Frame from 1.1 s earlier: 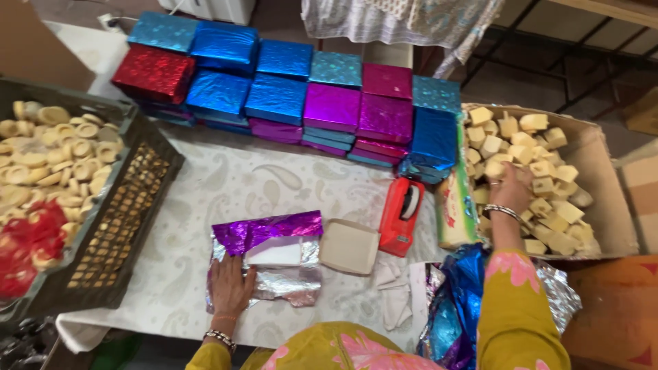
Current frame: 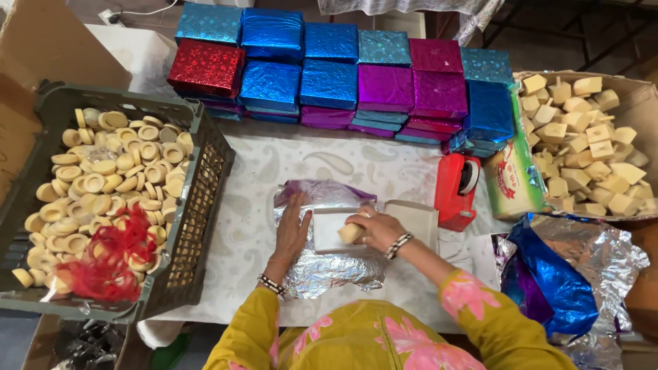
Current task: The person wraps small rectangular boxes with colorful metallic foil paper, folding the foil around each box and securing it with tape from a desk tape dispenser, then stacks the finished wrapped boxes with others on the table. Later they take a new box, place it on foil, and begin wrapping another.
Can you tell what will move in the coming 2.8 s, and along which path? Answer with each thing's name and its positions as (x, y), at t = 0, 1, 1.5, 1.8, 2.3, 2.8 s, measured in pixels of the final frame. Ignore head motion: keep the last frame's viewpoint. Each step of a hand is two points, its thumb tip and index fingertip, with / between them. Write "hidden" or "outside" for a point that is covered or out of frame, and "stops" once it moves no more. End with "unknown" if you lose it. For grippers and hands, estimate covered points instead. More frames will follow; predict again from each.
handful of pale wooden spinning tops: (352, 232) (334, 227) stops
left hand: (311, 214)/(302, 193) (317, 231)/(311, 207) stops
right hand: (358, 245)/(348, 224) (349, 212)/(345, 203) (345, 237)/(351, 225) (332, 246)/(328, 225) stops

